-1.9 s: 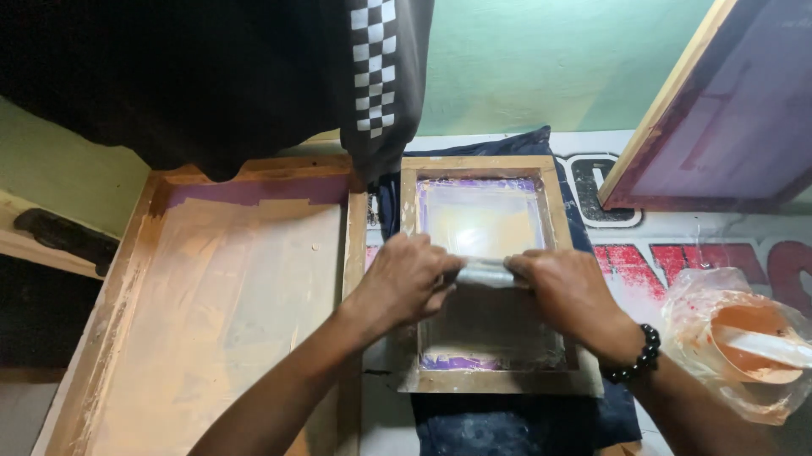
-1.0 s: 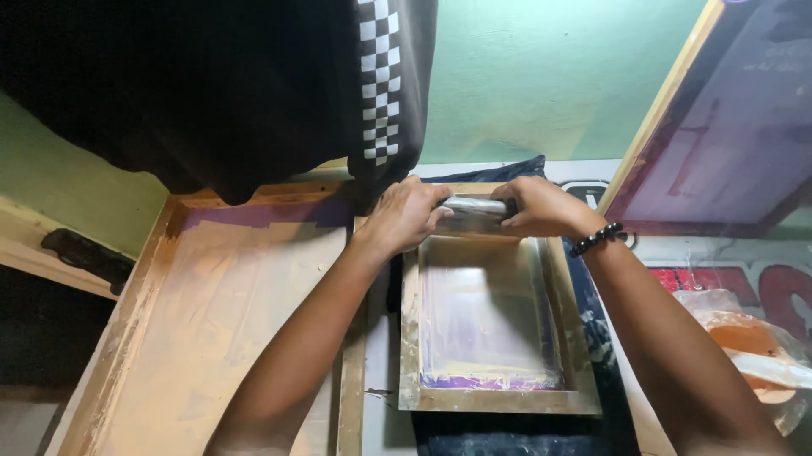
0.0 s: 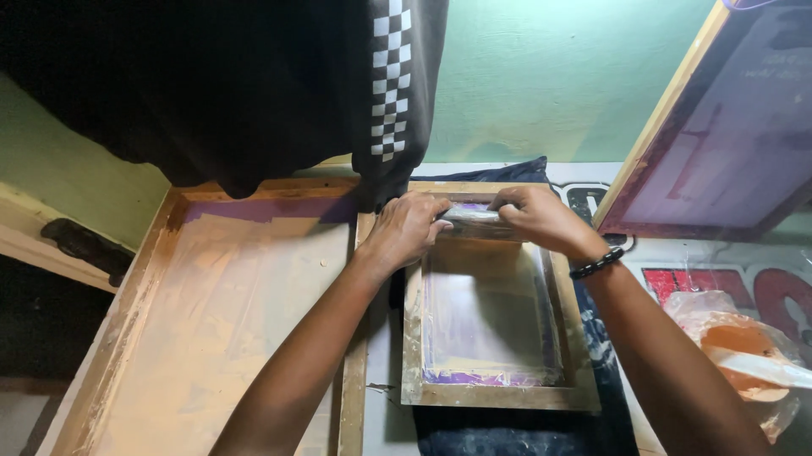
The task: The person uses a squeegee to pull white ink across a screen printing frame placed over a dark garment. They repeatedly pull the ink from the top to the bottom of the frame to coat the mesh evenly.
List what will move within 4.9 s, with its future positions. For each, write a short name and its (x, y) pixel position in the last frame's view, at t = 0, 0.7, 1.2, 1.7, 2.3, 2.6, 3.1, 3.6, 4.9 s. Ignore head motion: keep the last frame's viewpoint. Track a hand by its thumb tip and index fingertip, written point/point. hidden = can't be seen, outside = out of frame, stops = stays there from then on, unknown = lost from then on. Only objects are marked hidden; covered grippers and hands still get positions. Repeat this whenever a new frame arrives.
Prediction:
ink-stained metal squeegee: (477, 225) (480, 227) (484, 227) (482, 227) (477, 228) (479, 288) (478, 229) (490, 270) (490, 256)
left hand: (446, 225)/(451, 207) (448, 225)/(452, 205) (445, 225)/(452, 207) (442, 223)/(450, 207) (441, 232)/(448, 215) (439, 303)/(442, 291) (442, 233)/(446, 229) (446, 274)/(454, 264) (446, 257)/(455, 248)
right hand: (503, 211)/(487, 210) (493, 218)/(488, 207) (496, 229)/(499, 198) (505, 251)/(511, 209) (502, 244)/(495, 218) (505, 293)/(501, 290) (506, 227)/(513, 231) (524, 283)/(518, 266) (525, 267)/(520, 260)

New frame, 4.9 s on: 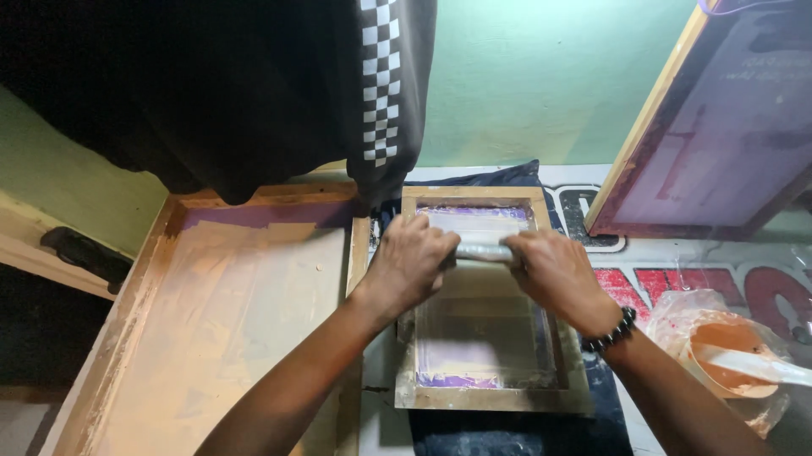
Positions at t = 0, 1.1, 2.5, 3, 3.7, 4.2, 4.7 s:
ink-stained metal squeegee: (482, 258) (484, 254) (477, 364) (474, 258) (465, 267) (490, 241) (493, 319)
left hand: (439, 260)/(447, 251) (454, 261)/(453, 249) (394, 265)/(398, 250) (392, 262)/(396, 252) (392, 261)/(397, 254) (394, 261)/(396, 251) (399, 266)/(401, 234)
right hand: (517, 268)/(513, 261) (509, 260)/(519, 255) (499, 371)/(495, 354) (489, 264)/(483, 253) (490, 274)/(484, 264) (518, 248)/(512, 232) (531, 330)/(520, 311)

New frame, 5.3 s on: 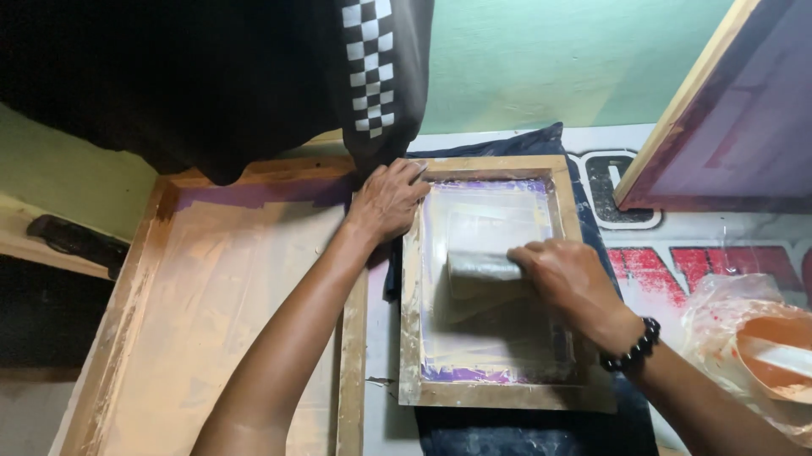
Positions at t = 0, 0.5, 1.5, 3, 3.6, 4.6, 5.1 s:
ink-stained metal squeegee: (497, 272) (489, 225) (501, 303) (504, 286) (505, 305) (475, 217) (489, 313)
left hand: (417, 197)/(425, 195) (427, 184)/(428, 159) (426, 176)/(427, 161) (436, 182)/(442, 161) (459, 191)/(463, 164) (456, 169)/(460, 158) (452, 170)/(453, 161)
right hand: (527, 275)/(523, 266) (516, 225)/(513, 221) (534, 295)/(524, 297) (534, 294)/(528, 276) (538, 293)/(528, 297) (503, 220)/(497, 219) (516, 325)/(511, 301)

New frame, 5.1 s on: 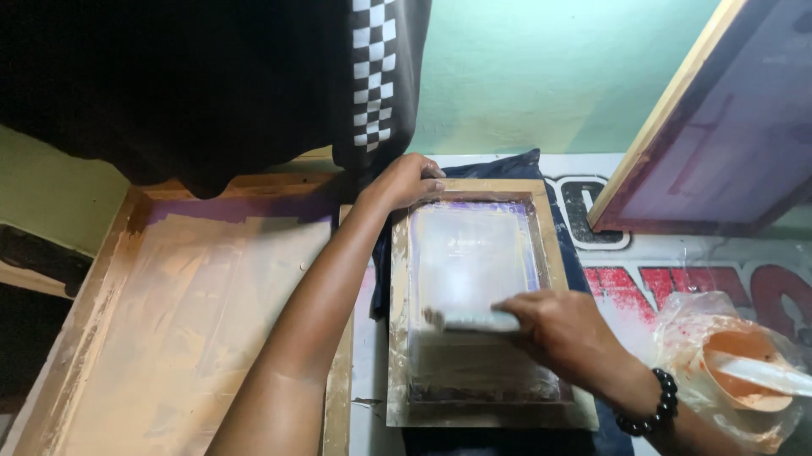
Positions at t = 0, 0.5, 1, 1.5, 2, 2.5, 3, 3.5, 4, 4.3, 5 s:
ink-stained metal squeegee: (482, 326) (457, 248) (483, 291) (478, 288) (523, 275) (485, 241) (494, 239) (459, 258) (486, 334) (482, 217) (481, 373)
left hand: (445, 186)/(446, 178) (448, 182)/(446, 177) (448, 185)/(445, 182) (448, 182)/(445, 180) (448, 183)/(445, 181) (433, 181)/(431, 167) (433, 179)/(431, 168) (430, 178)/(429, 168) stops
right hand: (509, 337)/(504, 314) (479, 249)/(476, 248) (518, 311)/(509, 289) (515, 301)/(508, 296) (521, 305)/(519, 270) (503, 256)/(489, 234) (521, 250)/(512, 230) (477, 256)/(471, 254) (499, 336)/(488, 316) (501, 227)/(503, 215) (507, 377)/(494, 365)

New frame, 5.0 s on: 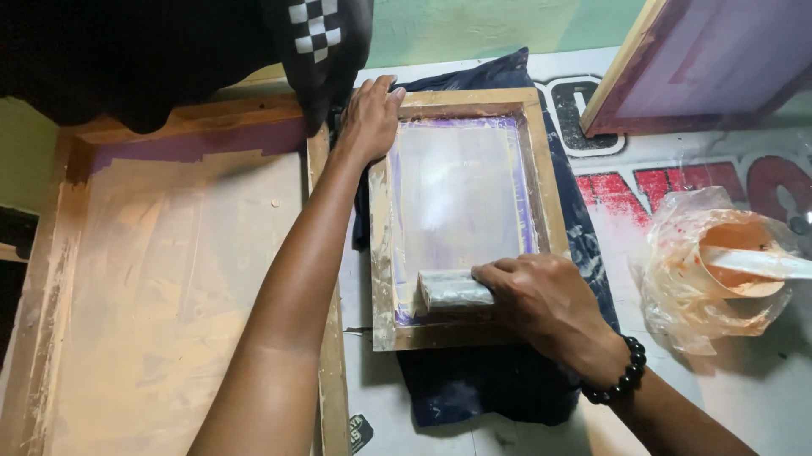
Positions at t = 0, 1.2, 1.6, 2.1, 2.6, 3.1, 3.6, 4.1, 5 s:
ink-stained metal squeegee: (471, 293) (679, 132) (644, 135) (451, 163) (448, 155) (444, 204) (454, 156) (506, 189) (567, 275)
left hand: (400, 90)/(393, 79) (466, 168)/(432, 80) (430, 163)/(419, 77) (393, 95)/(398, 68) (395, 88)/(394, 67) (394, 91)/(394, 70) (392, 90)/(393, 69) (390, 128)/(380, 96) (408, 227)/(386, 181)
right hand: (498, 293)/(483, 283) (602, 176)/(592, 171) (583, 180)/(575, 163) (499, 191)/(477, 158) (499, 171)/(486, 165) (471, 215)/(473, 214) (473, 176)/(460, 172) (508, 210)/(505, 178) (535, 230)/(560, 198)

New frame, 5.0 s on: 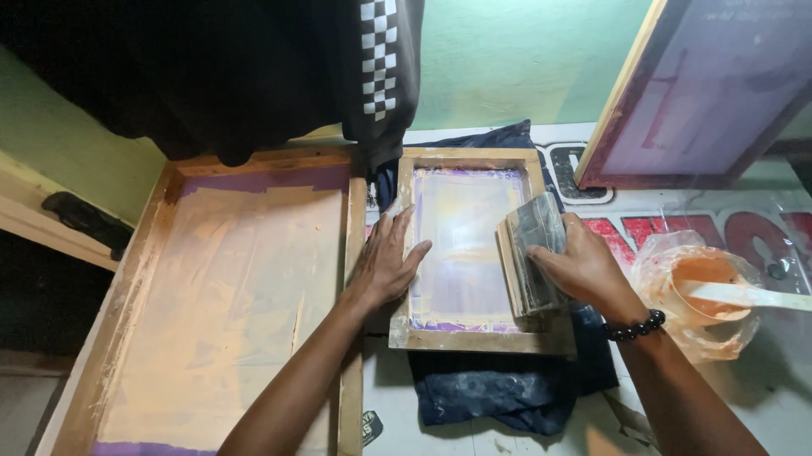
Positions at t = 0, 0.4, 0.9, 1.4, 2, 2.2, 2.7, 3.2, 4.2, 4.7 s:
ink-stained metal squeegee: (534, 256) (537, 254) (549, 233) stops
left hand: (427, 247)/(412, 211) (426, 259)/(405, 223) (421, 320)/(385, 288) (400, 313)/(397, 337) (405, 317)/(398, 312) (384, 328)/(394, 312) (485, 417)/(455, 430) (395, 441)/(397, 453) unknown
right hand: (528, 253)/(551, 231) (533, 260)/(558, 241) (585, 330)/(583, 316) (569, 331)/(576, 330) (583, 336)/(585, 320) (592, 335)/(588, 319) (599, 332)/(596, 307) (606, 330)/(603, 297) (614, 329)/(615, 294) (619, 323)/(623, 286)

